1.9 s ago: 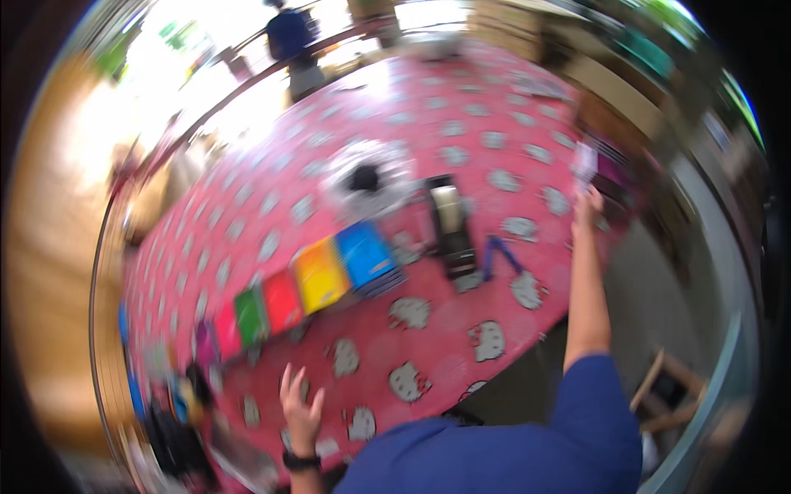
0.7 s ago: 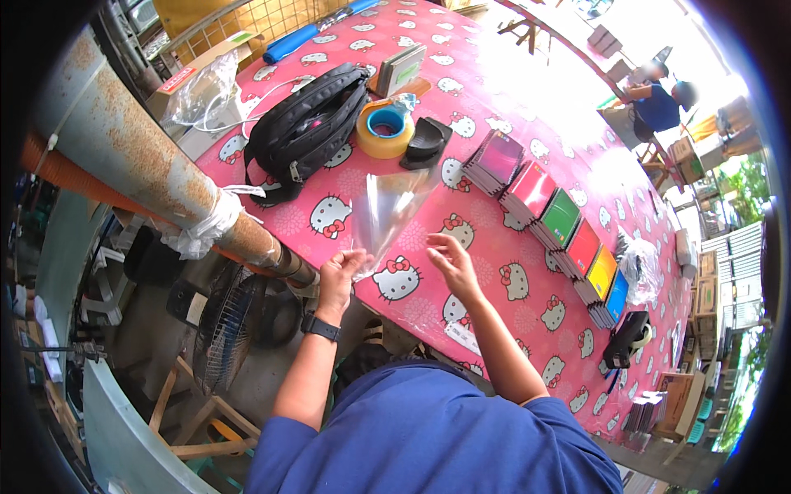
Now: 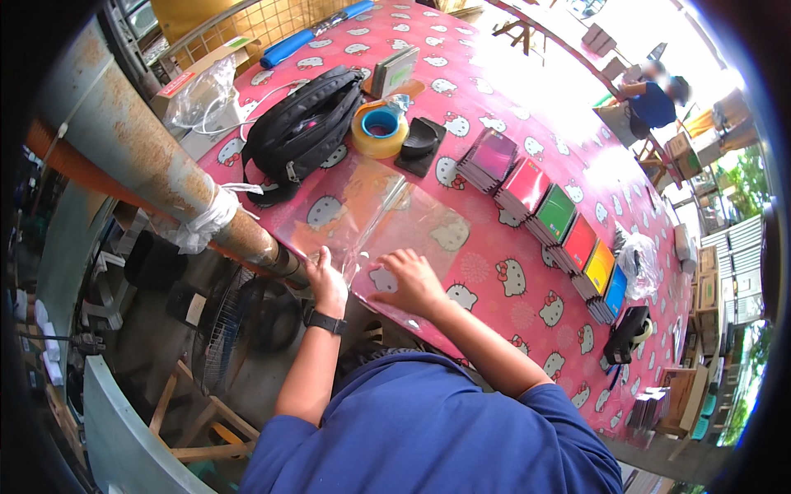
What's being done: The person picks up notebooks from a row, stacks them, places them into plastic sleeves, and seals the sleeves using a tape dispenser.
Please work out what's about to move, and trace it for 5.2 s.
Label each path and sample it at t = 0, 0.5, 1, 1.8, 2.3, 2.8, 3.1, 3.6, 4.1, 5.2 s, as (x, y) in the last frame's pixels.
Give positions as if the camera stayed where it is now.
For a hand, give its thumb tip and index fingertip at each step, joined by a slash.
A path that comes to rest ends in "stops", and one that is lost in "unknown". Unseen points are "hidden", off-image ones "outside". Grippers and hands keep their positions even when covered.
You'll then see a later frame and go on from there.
clear plastic wrapping sheet: (389, 228) (374, 222) (386, 231) (486, 273) (485, 314) (479, 324) stops
purple spiral notebook: (491, 154) (491, 154) (491, 154) (491, 154) (491, 154) (490, 156) (451, 211) (502, 276) (518, 314) (509, 330)
pink spiral notebook: (525, 184) (525, 184) (525, 184) (525, 184) (525, 184) (525, 184) (525, 184) (512, 256) (519, 291) (510, 315)
left hand: (323, 243)/(326, 247) (327, 252)/(325, 248) (318, 239)/(319, 241) (507, 279)/(504, 256) (501, 319)/(514, 292) (485, 303)/(501, 279) (438, 200)/(430, 167) (497, 273)/(497, 259) (521, 289)/(521, 283) (514, 304)/(516, 297)
right hand: (380, 290)/(381, 262) (309, 253)/(323, 242) (381, 204)/(372, 210) (486, 319)/(485, 310) (524, 326)/(543, 311) (481, 177)/(496, 154) (474, 195)/(471, 184) (536, 270)/(541, 276) (528, 341)/(548, 323) (534, 237)/(538, 228)

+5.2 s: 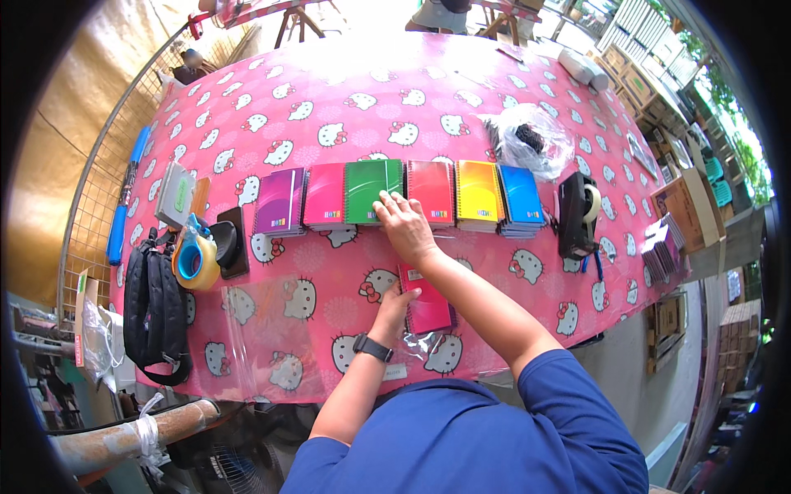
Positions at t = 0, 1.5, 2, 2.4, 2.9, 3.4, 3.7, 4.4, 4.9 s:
green spiral notebook: (373, 191) (429, 294) (434, 294) (429, 293) (432, 289) (413, 267) stops
red spiral notebook: (430, 190) (430, 190) (419, 205) (415, 207) (429, 200) (431, 299) stops
right hand: (383, 218)/(380, 207) (421, 224)/(412, 202) (435, 224)/(427, 202) (426, 237)/(424, 204) (428, 193)/(460, 170) (443, 279)/(458, 249) (461, 225)/(471, 198) (465, 199)/(500, 177) (477, 196)/(492, 186)

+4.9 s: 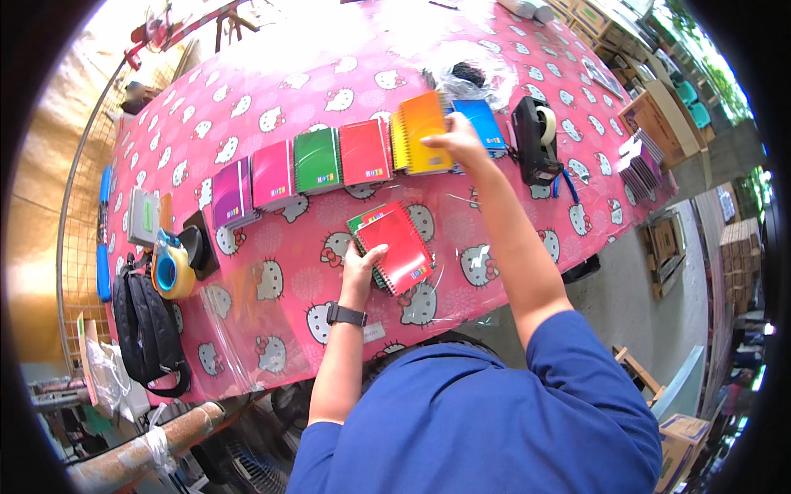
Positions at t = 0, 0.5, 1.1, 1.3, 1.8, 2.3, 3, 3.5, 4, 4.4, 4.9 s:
clear plastic wrapping sheet: (405, 264) (405, 264) (405, 264) (405, 264) (405, 264) (405, 264) (405, 264) (405, 264) (412, 254) (409, 244) (407, 237)
red spiral notebook: (394, 249) (410, 283) hidden hidden hidden hidden hidden hidden hidden hidden hidden
yellow spiral notebook: (425, 132) (393, 240) (381, 257) (435, 219) hidden hidden hidden hidden hidden hidden hidden
blue spiral notebook: (480, 125) (480, 125) (394, 235) (410, 246) (429, 271) (416, 275) (430, 256) (427, 241) (420, 245) (433, 240) (425, 238)
left hand: (384, 245)/(374, 234) (381, 247)/(366, 234) (371, 239)/(373, 228) (410, 255)/(380, 218) (423, 282)/(401, 228) (415, 288)/(394, 247) (418, 272)/(413, 238) (418, 246)/(407, 243) (399, 241)/(377, 251) (401, 235)/(392, 224) (428, 255)/(378, 222)
right hand: (420, 138)/(436, 125) (420, 183)/(439, 159) (401, 276)/(404, 253) (424, 250)/(456, 200) (422, 285)/(433, 233) (454, 281)/(450, 223) (421, 278)/(439, 226) (469, 246)/(484, 210) (480, 268)/(485, 253) (428, 279)/(424, 244) (441, 285)/(436, 280)

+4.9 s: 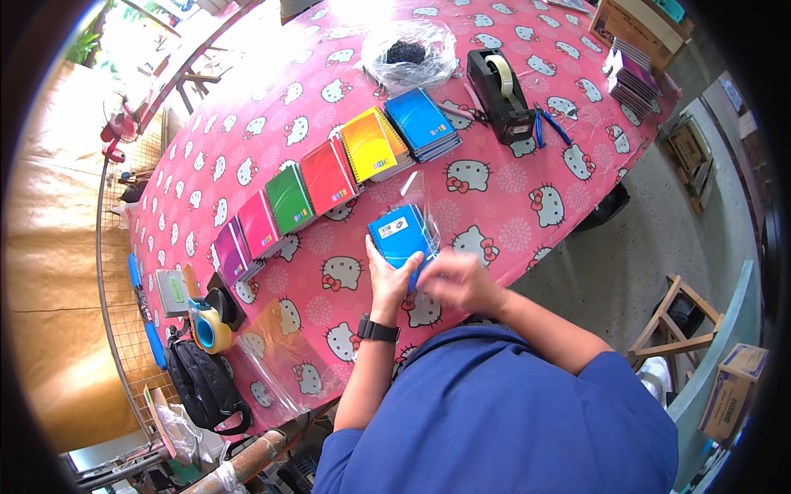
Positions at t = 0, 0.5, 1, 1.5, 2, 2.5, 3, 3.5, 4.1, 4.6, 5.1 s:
clear plastic wrapping sheet: (398, 241) (396, 247) (384, 251) (391, 254) (392, 251) (392, 255) (393, 258) (381, 265) (400, 251) stops
blue spiral notebook: (403, 243) (404, 247) (388, 252) (393, 252) stops
left hand: (421, 254)/(367, 234) (418, 250)/(366, 232) (377, 255)/(361, 246) (364, 264)/(359, 253) (376, 254)/(358, 244) (364, 259)/(361, 248) (359, 260)/(339, 251) (381, 292)/(367, 275) (391, 271)/(368, 242) (405, 274)/(379, 239) (412, 272)/(383, 230)
right hand: (432, 286)/(425, 282) (417, 288)/(408, 228) (396, 262)/(405, 215) (398, 264)/(413, 214) (399, 264)/(411, 213) (404, 271)/(381, 239) (407, 269)/(385, 236) (399, 273)/(382, 245) (412, 255)/(387, 255) (415, 291)/(378, 233) (432, 237)/(424, 170)

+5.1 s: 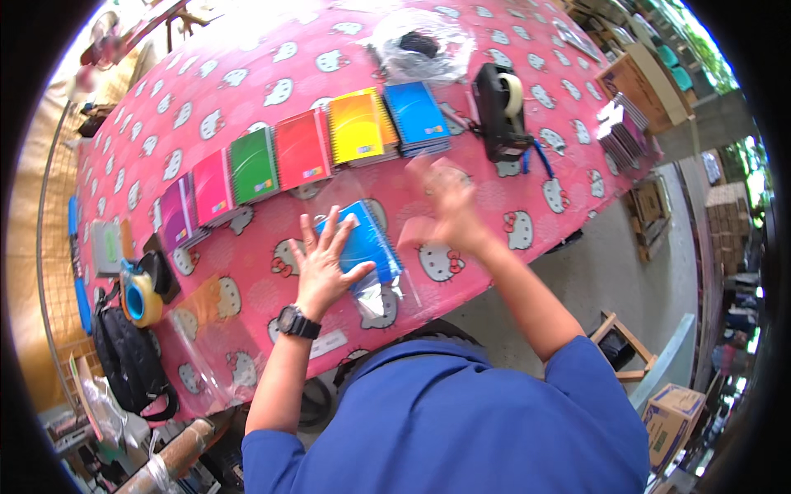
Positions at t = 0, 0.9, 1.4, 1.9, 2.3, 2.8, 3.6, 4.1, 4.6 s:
blue spiral notebook: (361, 245) (366, 246) (365, 245) (368, 254) (365, 258) (361, 259) (363, 262) (366, 256) (360, 253)
left hand: (374, 270)/(351, 219) (379, 267)/(357, 215) (348, 295)/(335, 254) (375, 277)/(340, 226) (328, 293)/(273, 243) (352, 303)/(336, 259) (336, 311)/(339, 265) (347, 303)/(372, 264) (342, 291)/(369, 262)
right hand: (404, 238)/(415, 167) (372, 219)/(379, 206) (413, 260)/(397, 232) (387, 271)/(379, 211) (418, 277)/(413, 239) (420, 279)/(377, 273) (434, 296)/(372, 277) (390, 201)/(378, 189) (517, 123)/(523, 131)

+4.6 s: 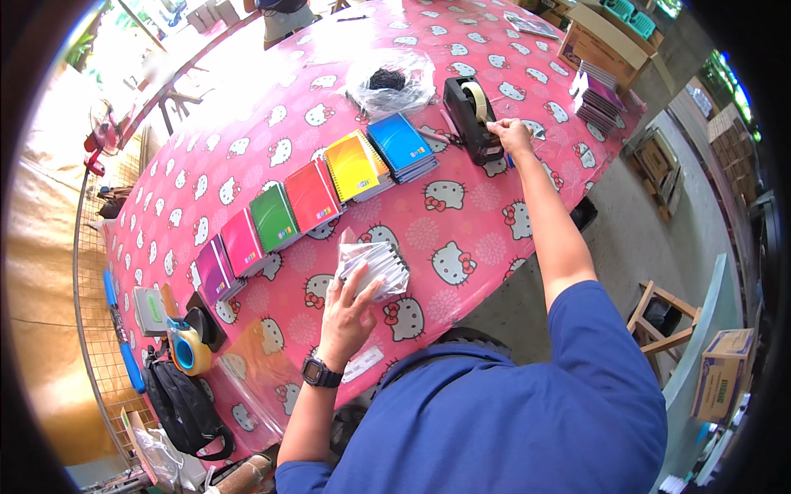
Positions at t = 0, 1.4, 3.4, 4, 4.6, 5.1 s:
left hand: (367, 312)/(383, 280) (388, 293)/(336, 254) (408, 315)/(383, 275) (389, 293)/(375, 247) (395, 294)/(326, 247) (359, 285)/(345, 261)
right hand: (489, 124)/(498, 130) (369, 260)/(364, 258) (369, 272)/(382, 252) (417, 256)/(431, 250) (400, 282)/(385, 242) (433, 230)/(422, 225)

